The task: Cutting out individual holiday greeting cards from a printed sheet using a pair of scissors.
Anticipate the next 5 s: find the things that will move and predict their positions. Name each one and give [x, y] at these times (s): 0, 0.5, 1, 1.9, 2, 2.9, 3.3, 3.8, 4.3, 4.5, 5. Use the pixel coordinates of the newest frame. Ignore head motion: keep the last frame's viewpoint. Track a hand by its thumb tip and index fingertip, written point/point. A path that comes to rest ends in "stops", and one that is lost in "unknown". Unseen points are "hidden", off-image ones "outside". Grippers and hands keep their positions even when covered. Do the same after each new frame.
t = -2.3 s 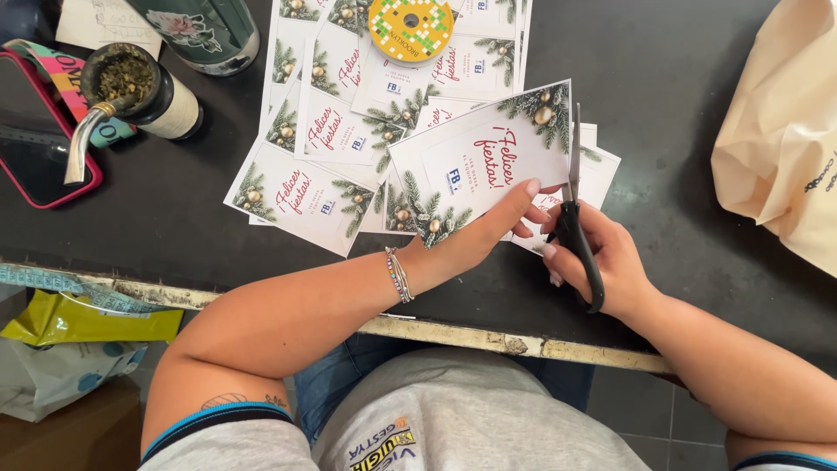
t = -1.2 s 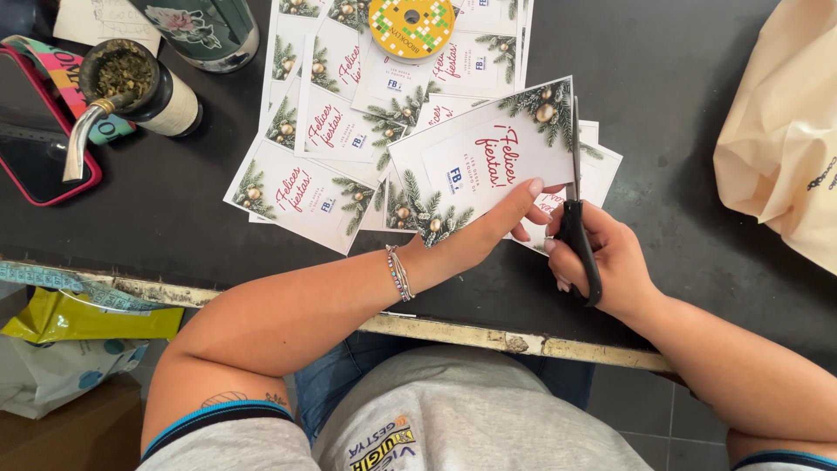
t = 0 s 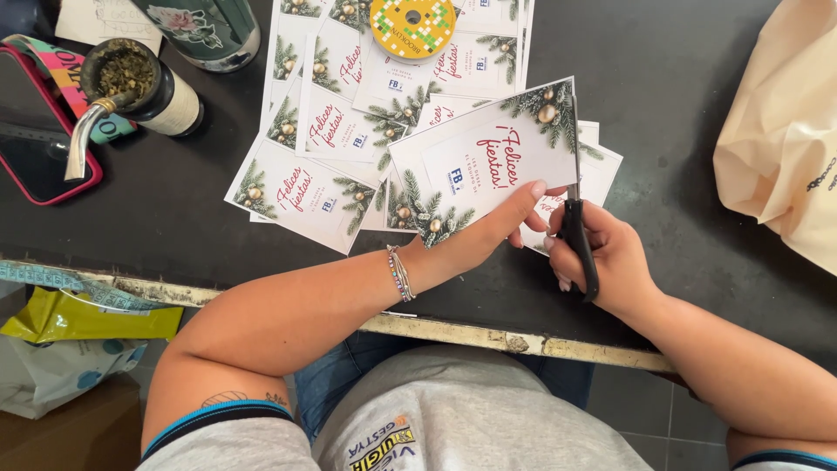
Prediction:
black-handled scissors: [574, 212] [584, 216] [583, 217] [694, 156] [678, 156] [614, 169] [569, 195] [573, 189] [585, 190] [571, 216] [568, 218]
Felices fiestas greeting card: [489, 160] [503, 175] [503, 176] [531, 202] [531, 202] [533, 172] [510, 140] [512, 143] [501, 113] [496, 102] [506, 105]
left hand: [547, 184]/[545, 221] [561, 209]/[554, 236] [557, 206]/[554, 233] [540, 256]/[535, 275] [545, 256]/[535, 266] [553, 214]/[558, 157] [528, 169]/[528, 128] [533, 174]/[532, 137] [525, 153]/[520, 114] [527, 150]/[516, 103] [534, 164]/[522, 109]
right hand: [546, 246]/[550, 236] [552, 241]/[558, 231] [549, 240]/[555, 233] [601, 185]/[648, 170] [591, 193]/[633, 178] [569, 206]/[582, 193] [545, 244]/[545, 222] [549, 228]/[550, 214] [553, 244]/[561, 220] [545, 258]/[548, 242] [547, 268]/[546, 259]

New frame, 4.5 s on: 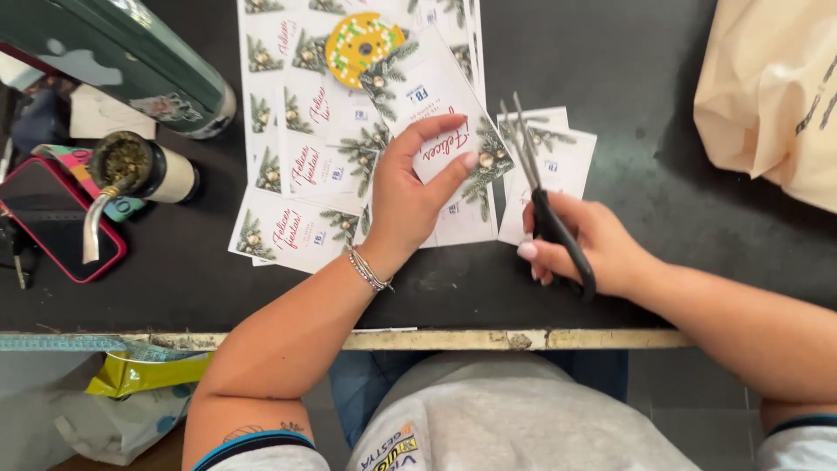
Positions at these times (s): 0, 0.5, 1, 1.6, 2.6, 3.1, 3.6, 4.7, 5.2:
left hand: [474, 154]/[456, 111] [483, 166]/[462, 116] stops
right hand: [523, 252]/[525, 235] [524, 262]/[526, 252] [526, 259]/[527, 249] [526, 259]/[527, 249] [527, 253]/[527, 246] stops

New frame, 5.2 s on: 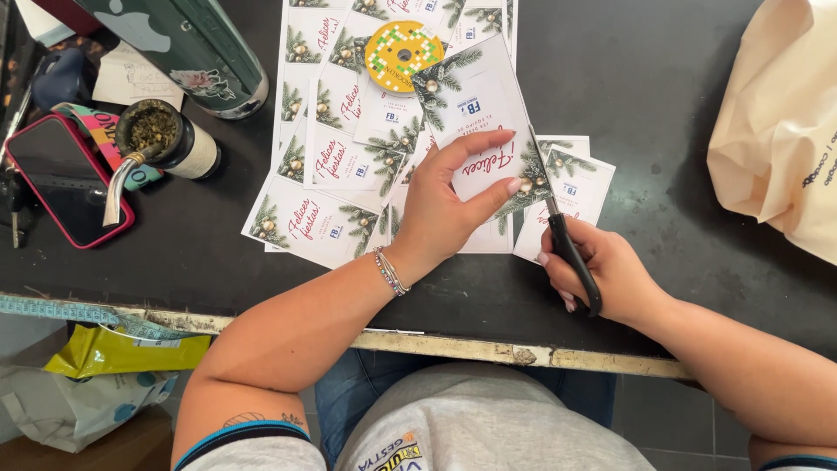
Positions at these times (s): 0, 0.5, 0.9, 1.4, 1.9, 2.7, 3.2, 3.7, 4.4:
black-handled scissors: [557, 222] [563, 223] [562, 224] [562, 224] [572, 225] [572, 228] [578, 231] [577, 231] [587, 251]
Felices fiestas greeting card: [481, 124] [493, 141] [494, 143] [494, 143] [507, 161] [506, 161] [517, 179] [516, 178] [526, 190]
left hand: [520, 181]/[507, 126] [529, 197]/[518, 142] [528, 198]/[519, 144] [528, 199]/[519, 144] [539, 219]/[535, 164] [540, 220]/[535, 163] [547, 236]/[544, 179] [546, 235]/[543, 176] [551, 250]/[550, 192]
right hand: [544, 260]/[543, 259] [546, 260]/[545, 256] [545, 259]/[542, 256] [545, 259]/[546, 257] [545, 252]/[546, 252] [544, 253]/[548, 254] [548, 249]/[552, 248] stops

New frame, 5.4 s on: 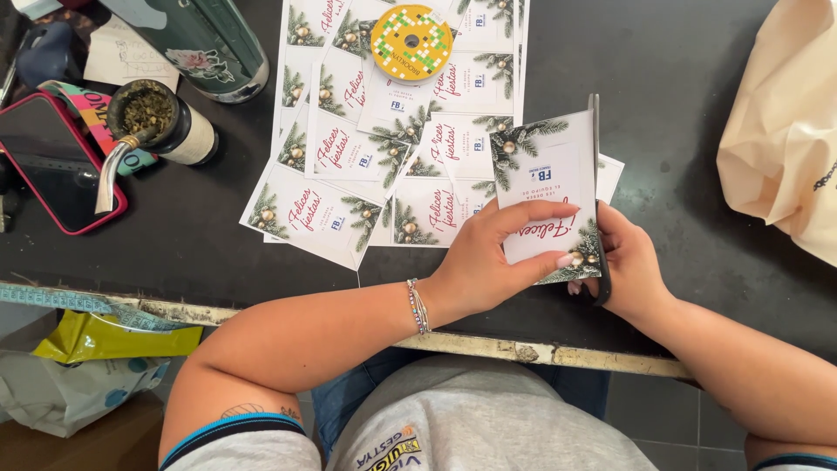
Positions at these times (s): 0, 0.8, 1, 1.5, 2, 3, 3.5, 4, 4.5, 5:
black-handled scissors: [598, 216] [684, 135] [688, 132] [618, 167] [605, 171] [580, 175] [409, 38] [420, 38] [568, 74] [620, 126]
Felices fiestas greeting card: [548, 198] [560, 216] [548, 170] [416, 163] [393, 138] [380, 103] [389, 105] [399, 108] [408, 111] [408, 111]
Felices fiestas greeting card: [609, 177] [609, 177] [609, 177] [609, 177] [609, 177] [609, 177] [609, 177] [609, 177] [609, 177] [628, 227]
yellow ribbon spool: [411, 42] [411, 42] [411, 42] [411, 42] [411, 42] [411, 42] [400, 35] [398, 49] [413, 64] [413, 64]
left hand: [571, 255]/[575, 194] [531, 273]/[565, 208] [510, 214]/[537, 159] [398, 107]/[393, 70] [421, 115]/[400, 101] [410, 202]/[436, 109] [432, 198]/[438, 105] [425, 157]/[419, 139] [479, 168]/[496, 129] [564, 273]/[597, 204]
right hand: [553, 258]/[567, 233] [614, 174]/[638, 160] [615, 174]/[642, 157] [568, 214]/[588, 199] [558, 216]/[576, 203] [541, 211]/[566, 144] [442, 72]/[408, 18] [441, 72]/[418, 31] [539, 130]/[561, 87] [597, 196]/[631, 127]

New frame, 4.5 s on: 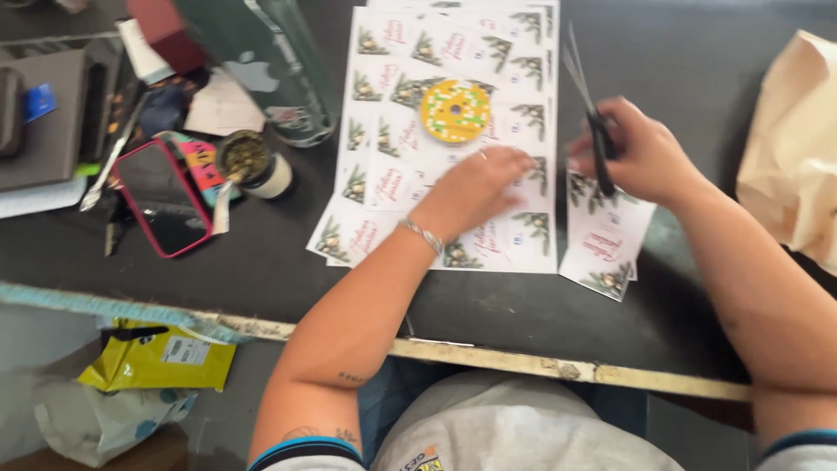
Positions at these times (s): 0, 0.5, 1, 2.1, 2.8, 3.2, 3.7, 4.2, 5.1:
black-handled scissors: [596, 120] [643, 163] [671, 160] [673, 152] [716, 166] [662, 185] [619, 237] stops
Felices fiestas greeting card: [605, 242] [637, 242] [671, 187] [639, 200] [659, 164] [614, 184] [541, 164] [551, 182] [559, 188]
left hand: [519, 200]/[533, 166] [600, 294]/[627, 230] [620, 243]/[637, 202] [586, 213]/[575, 185] [594, 245]/[590, 215] [603, 224]/[591, 241] [548, 193]/[565, 218] [565, 206]/[576, 228] [565, 214]/[576, 232]
right hand: [573, 167]/[590, 131] [626, 224]/[653, 164] [635, 188]/[651, 156] [622, 192]/[645, 161] [646, 191]/[674, 175] [610, 219]/[634, 190] [596, 279]/[597, 257] [608, 271]/[601, 258] [610, 272]/[598, 259]

